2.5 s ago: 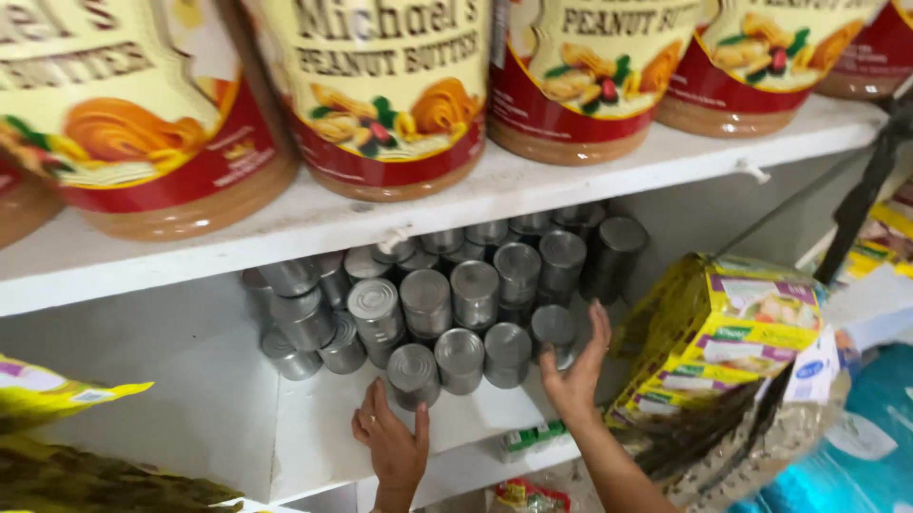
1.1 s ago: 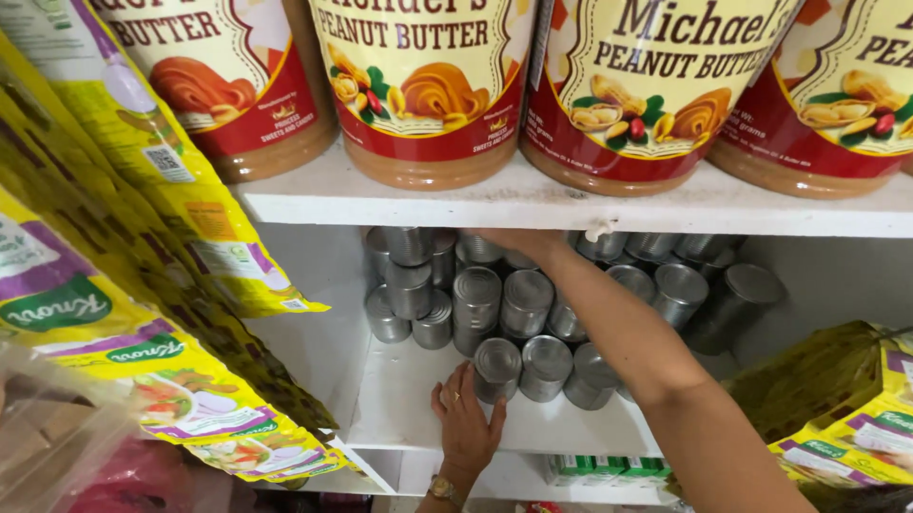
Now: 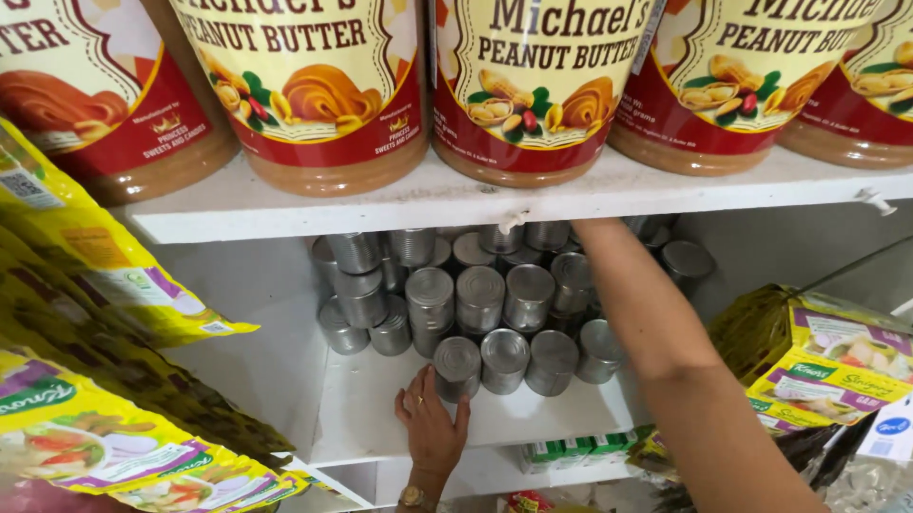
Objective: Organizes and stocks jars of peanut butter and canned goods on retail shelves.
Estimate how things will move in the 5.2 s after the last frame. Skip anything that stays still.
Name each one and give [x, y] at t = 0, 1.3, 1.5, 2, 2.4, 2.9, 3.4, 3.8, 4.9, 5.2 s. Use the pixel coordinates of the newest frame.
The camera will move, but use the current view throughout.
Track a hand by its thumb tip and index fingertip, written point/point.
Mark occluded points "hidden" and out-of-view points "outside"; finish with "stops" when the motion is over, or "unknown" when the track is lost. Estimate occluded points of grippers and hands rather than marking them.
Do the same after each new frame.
right hand: [408, 249]/[407, 218] [458, 263]/[452, 222] [464, 270]/[458, 228] [463, 258]/[462, 221] [468, 241]/[471, 209] [518, 217]/[525, 189] [591, 181]/[607, 160] [557, 190]/[570, 167] [411, 186]/[411, 162] [517, 203]/[518, 181]

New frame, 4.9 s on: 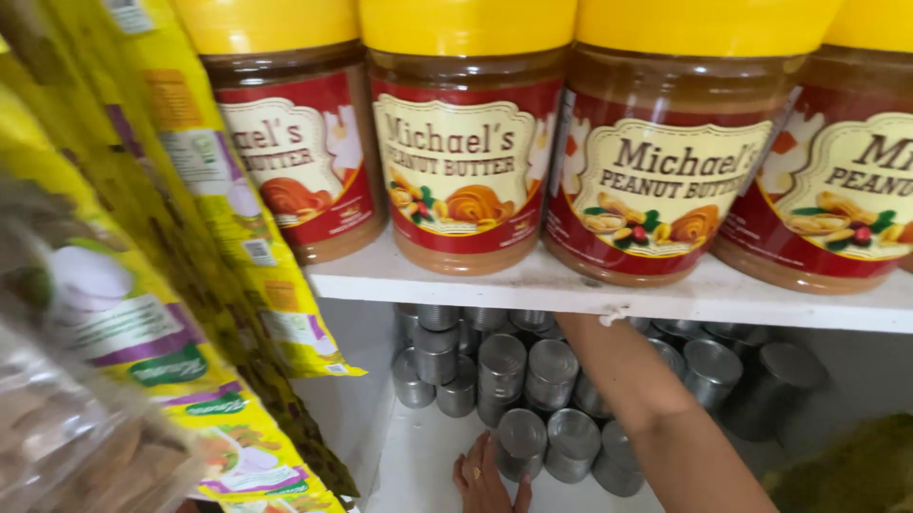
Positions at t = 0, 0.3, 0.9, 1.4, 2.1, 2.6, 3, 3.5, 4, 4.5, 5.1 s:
right hand: [489, 257]/[490, 235] [587, 281]/[589, 260] [724, 288]/[741, 274] [549, 269]/[552, 249] [563, 278]/[570, 257] [772, 284]/[791, 275] [718, 299]/[739, 284] [720, 303]/[745, 289] [669, 293]/[679, 271] [661, 298]/[672, 271] [667, 309]/[684, 277]

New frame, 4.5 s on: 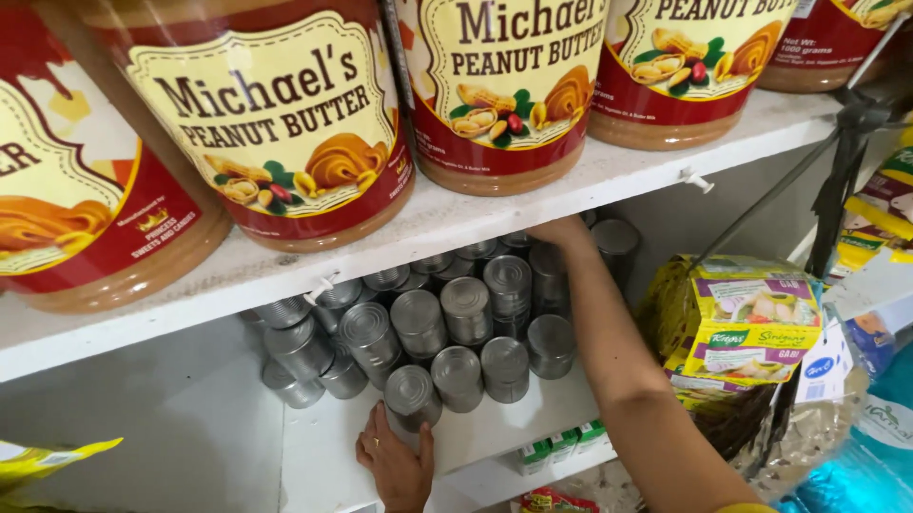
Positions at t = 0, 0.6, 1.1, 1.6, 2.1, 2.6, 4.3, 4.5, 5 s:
silver tin can: [412, 398] [412, 398] [412, 398] [412, 398] [412, 398] [412, 398] [412, 398] [412, 398] [401, 382]
right hand: [512, 209]/[516, 181] [521, 218]/[530, 183] [526, 214]/[539, 184] [515, 217]/[519, 190] [473, 228]/[474, 199] [417, 222]/[409, 192] outside/[524, 493] [515, 430]/[519, 401] [495, 424]/[482, 404]

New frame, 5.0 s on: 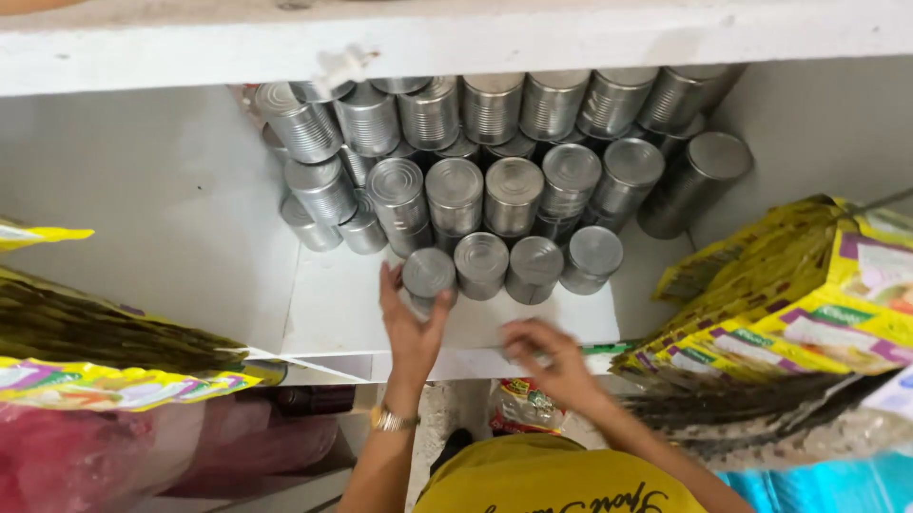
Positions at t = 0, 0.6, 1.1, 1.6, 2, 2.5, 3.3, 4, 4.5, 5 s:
silver tin can: [428, 279] [417, 295] [424, 306] [467, 248] hidden hidden hidden hidden hidden hidden
silver tin can: [481, 265] [481, 265] [481, 265] [481, 265] [481, 265] [481, 265] [481, 265] [481, 265] [481, 265] [474, 292]
left hand: [450, 294]/[386, 261] [357, 322]/[349, 295] [396, 312]/[366, 288] [393, 325]/[366, 300] [397, 324]/[371, 300] [394, 327]/[365, 305] stops
right hand: [513, 348]/[506, 324] [452, 334]/[455, 284] [414, 342]/[439, 275] [449, 275]/[489, 211] [530, 84]/[546, 52] [531, 90]/[546, 57] [561, 155]/[572, 124] [480, 57]/[491, 18] [461, 173]/[473, 145] [492, 324]/[479, 271]

